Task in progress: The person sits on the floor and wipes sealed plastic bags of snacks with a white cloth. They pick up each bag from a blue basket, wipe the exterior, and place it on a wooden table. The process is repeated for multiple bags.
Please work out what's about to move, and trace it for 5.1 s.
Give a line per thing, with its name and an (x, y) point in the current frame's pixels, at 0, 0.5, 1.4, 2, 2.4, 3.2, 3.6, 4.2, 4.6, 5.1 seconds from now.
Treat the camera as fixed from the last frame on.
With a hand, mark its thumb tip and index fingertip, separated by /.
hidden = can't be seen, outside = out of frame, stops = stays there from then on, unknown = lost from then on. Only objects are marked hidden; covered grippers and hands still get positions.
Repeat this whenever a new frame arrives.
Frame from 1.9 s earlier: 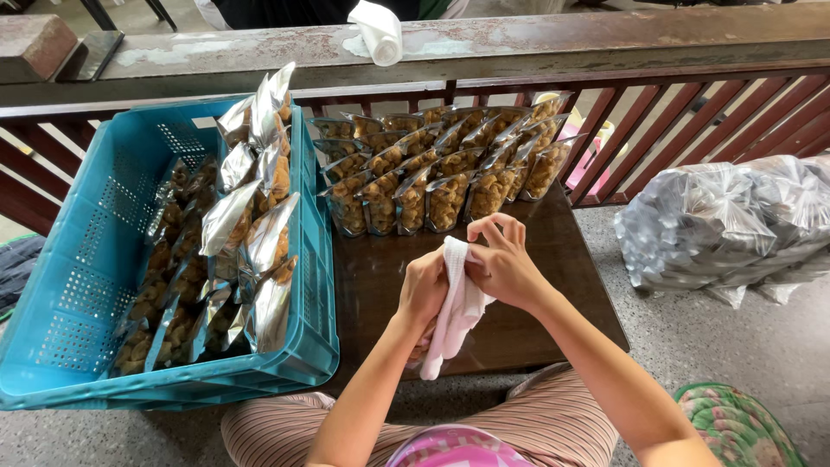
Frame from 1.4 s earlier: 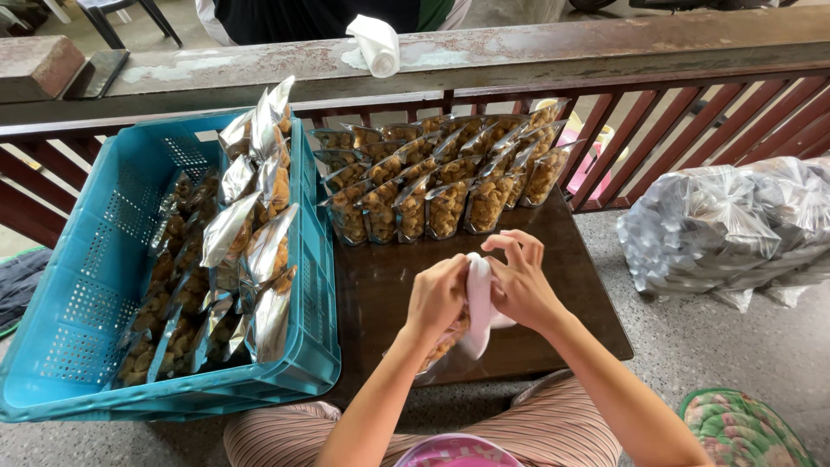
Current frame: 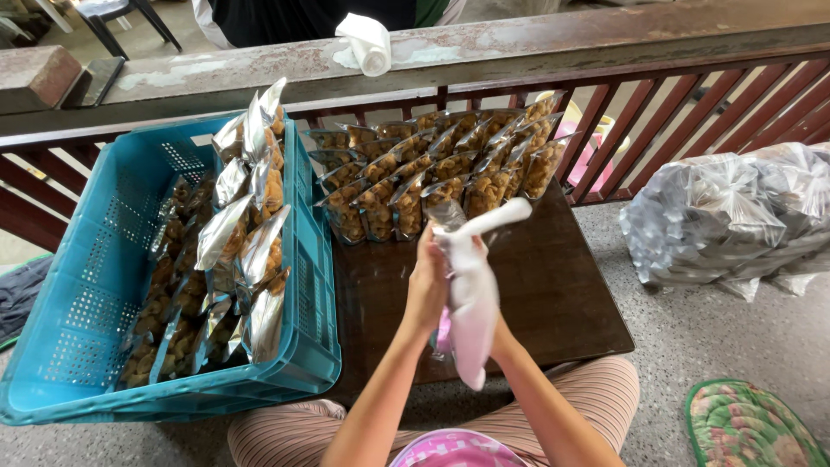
white cloth: (473, 298) (472, 286) (465, 333) (495, 338) (482, 324) (525, 366) (530, 324) (536, 288) (503, 271) (455, 253)
clear and foil snack bag: (445, 272) (430, 241) (419, 247) (442, 261) (458, 255) (486, 251) (535, 209) (521, 195) stops
left hand: (426, 247)/(445, 220) (430, 278)/(410, 244) (383, 257)/(417, 244) (402, 248)/(419, 230) (455, 293)/(457, 250) (476, 226)/(475, 231) (532, 206)/(524, 182) (524, 225)/(512, 199) (498, 234)/(497, 215) (439, 276)/(442, 252)
right hand: (446, 281)/(451, 239) (441, 265)/(460, 227) (434, 321)/(453, 277) (471, 319)/(464, 293) (460, 271)/(481, 232) (527, 327)/(522, 285) (514, 232)/(534, 211) (520, 226)/(523, 203) (506, 240)/(502, 218) (477, 255)/(482, 231)

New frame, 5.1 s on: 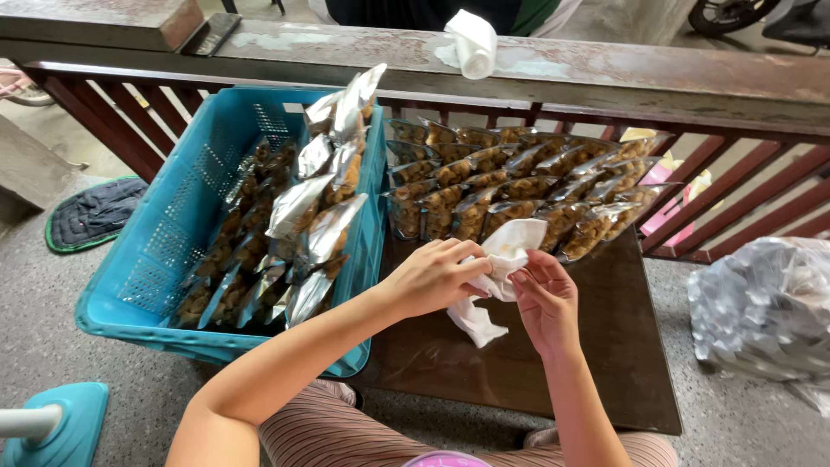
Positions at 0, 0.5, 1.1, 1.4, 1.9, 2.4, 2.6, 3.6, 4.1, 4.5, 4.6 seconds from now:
white cloth: (499, 272) (471, 299) (440, 250) (416, 264) (383, 319) (383, 259) (377, 256) (481, 315) (486, 304) (473, 282) (454, 269)
clear and foil snack bag: (297, 211) (297, 211) (297, 211) (297, 211) (297, 211) (254, 197) (258, 186) (405, 302) (407, 313) (391, 307) (381, 320)
left hand: (480, 294)/(487, 270) (458, 287)/(480, 276) (443, 284)/(439, 248) (410, 252)/(421, 245) (379, 206)/(362, 193) (266, 244)/(239, 204) (238, 187)/(237, 178) (429, 238)/(431, 237) (435, 249)/(423, 249) (419, 240)/(406, 238) (422, 249)/(410, 242)
right hand: (522, 277)/(531, 252) (537, 270)/(538, 261) (483, 263)/(465, 254) (425, 269)/(447, 252) (376, 289)/(369, 275) (367, 240)/(367, 231) (356, 244)/(356, 235) (474, 290)/(475, 282) (470, 289)/(479, 273) (451, 299)/(454, 267) (444, 295)/(444, 262)

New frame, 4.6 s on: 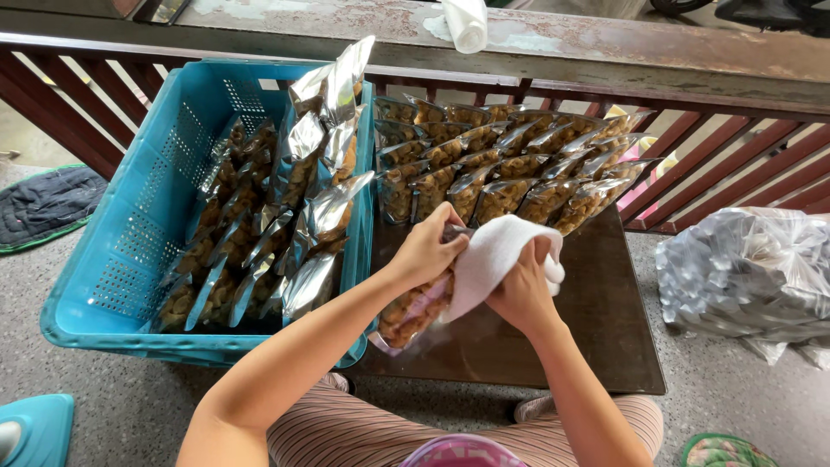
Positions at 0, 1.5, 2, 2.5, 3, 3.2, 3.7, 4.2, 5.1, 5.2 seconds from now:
white cloth: (495, 259) (494, 258) (495, 246) (498, 285) (490, 269) (481, 260) (498, 278) (498, 288) (475, 231) (477, 216)
clear and foil snack bag: (418, 305) (428, 306) (441, 311) (432, 312) (436, 309) (429, 317) (436, 320) (437, 300) (462, 282) (466, 283)
left hand: (466, 237)/(453, 229) (462, 239)/(477, 228) (468, 241)/(481, 234) (471, 233)/(478, 231) (463, 231)/(476, 224) (461, 230)/(465, 229) (473, 235)/(465, 238) (462, 211)/(454, 217) (449, 200)/(462, 201) (453, 206)/(472, 202)
right hand: (483, 285)/(486, 251) (481, 265)/(476, 242) (490, 270)/(485, 251) (501, 279)/(498, 273) (476, 248)/(469, 230) (480, 257)/(472, 238) (500, 276)/(491, 251) (506, 270)/(500, 251) (465, 253)/(476, 214) (477, 226)/(485, 187)

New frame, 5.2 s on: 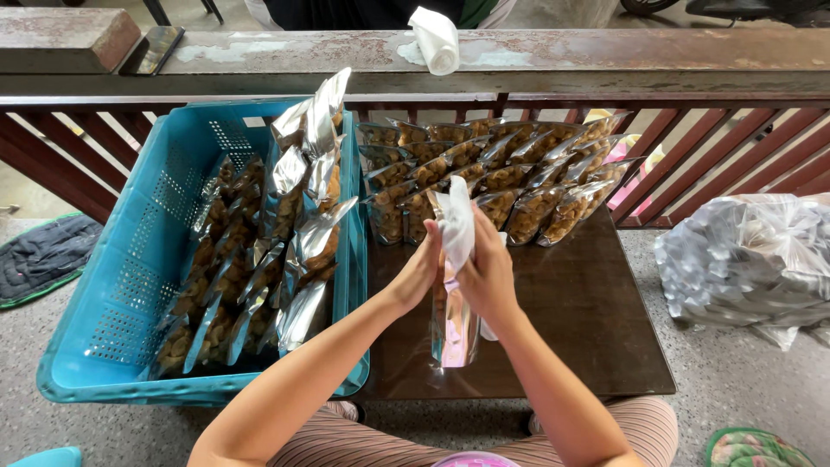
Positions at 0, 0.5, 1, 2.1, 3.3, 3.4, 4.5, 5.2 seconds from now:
white cloth: (458, 231) (441, 284) (454, 240) (467, 316) (425, 311) (408, 321) (489, 339) (483, 335)
clear and foil snack bag: (453, 298) (418, 235) (429, 260) (441, 236) (425, 215) (419, 227) (443, 293) (414, 303)
left hand: (432, 224)/(454, 217) (395, 207)/(393, 203) (420, 223)/(444, 215) (402, 208)/(401, 201) (415, 219)/(446, 229) (409, 214)/(428, 211) (418, 294)/(430, 289) (481, 281)/(476, 274)
right hand: (458, 241)/(462, 202) (420, 307)/(450, 261) (434, 258)/(459, 222) (471, 304)/(468, 284) (429, 251)/(460, 203) (428, 305)/(450, 249) (481, 295)/(463, 268) (479, 288)/(483, 286)

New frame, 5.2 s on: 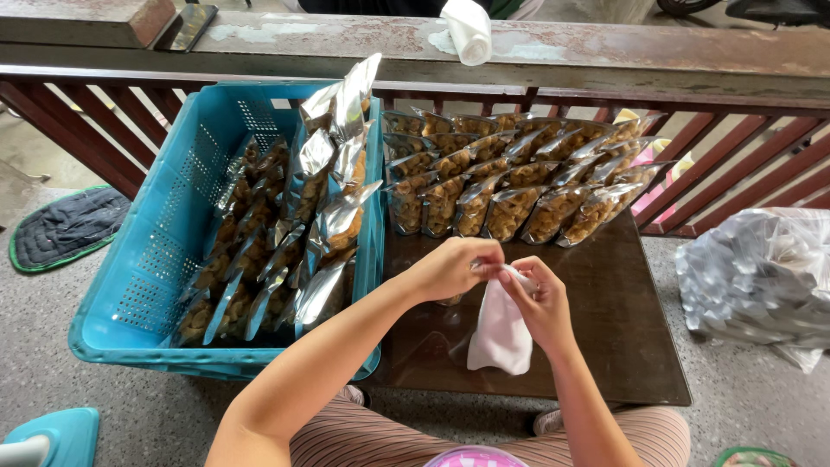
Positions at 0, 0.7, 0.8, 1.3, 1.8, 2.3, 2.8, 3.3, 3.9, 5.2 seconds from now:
white cloth: (501, 327) (490, 302) (493, 294) (512, 257) (497, 263) (536, 331) (525, 363) (533, 314) (509, 297) (493, 276)
clear and foil snack bag: (340, 221) (340, 221) (340, 221) (352, 198) (400, 198) (445, 278) (446, 298) (443, 294) (450, 295) (430, 318)
left hand: (503, 273)/(498, 266) (453, 200)/(443, 202) (448, 202)/(438, 203) (350, 222)/(337, 192) (404, 195)/(387, 184) (454, 212)/(454, 213) (461, 223)/(461, 225) (465, 226)/(465, 228) (476, 226)/(460, 232) (470, 241)/(463, 232)
right hand: (499, 281)/(504, 279) (452, 314)/(469, 274) (457, 292)/(473, 257) (475, 237)/(487, 218) (466, 246)/(473, 231) (513, 334)/(516, 325) (522, 346)/(540, 357) (564, 307)/(555, 274) (519, 279)/(521, 246) (484, 289)/(488, 265)

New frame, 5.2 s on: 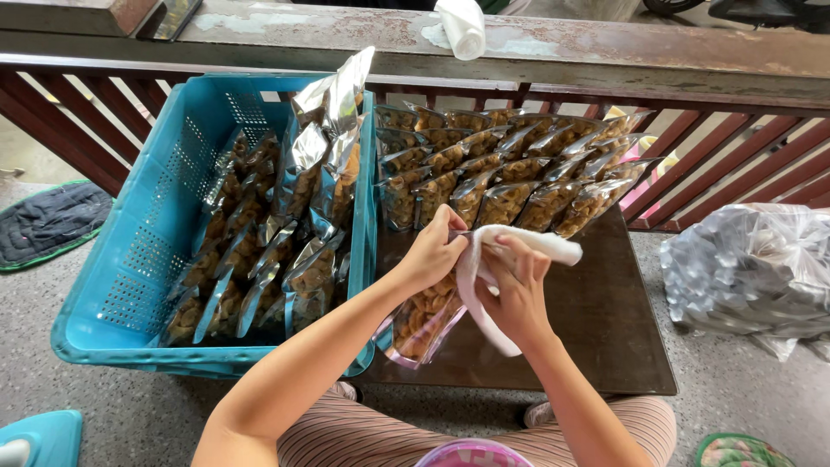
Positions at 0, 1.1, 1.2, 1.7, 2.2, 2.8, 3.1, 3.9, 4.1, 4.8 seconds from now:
white cloth: (490, 272) (472, 295) (472, 296) (478, 311) (478, 294) (504, 299) (500, 300) (487, 334) (497, 317) (522, 267)
clear and foil snack bag: (428, 315) (424, 315) (425, 314) (425, 306) (428, 300) (444, 304) (434, 312) (435, 321) (437, 315) (467, 271)
left hand: (467, 237)/(460, 229) (464, 241)/(481, 233) (464, 240)/(480, 230) (469, 234)/(477, 238) (467, 226)/(474, 230) (460, 247)/(469, 241) (463, 240)/(465, 235) (474, 247)/(479, 245) (472, 236)/(473, 235) (482, 227)/(467, 209)
right hand: (481, 285)/(485, 261) (481, 272)/(486, 253) (488, 277)/(486, 255) (485, 283)/(488, 263) (491, 280)/(492, 259) (522, 256)/(521, 233) (472, 251)/(475, 234) (485, 277)/(488, 257) (490, 267)/(492, 251) (495, 259)/(497, 243)

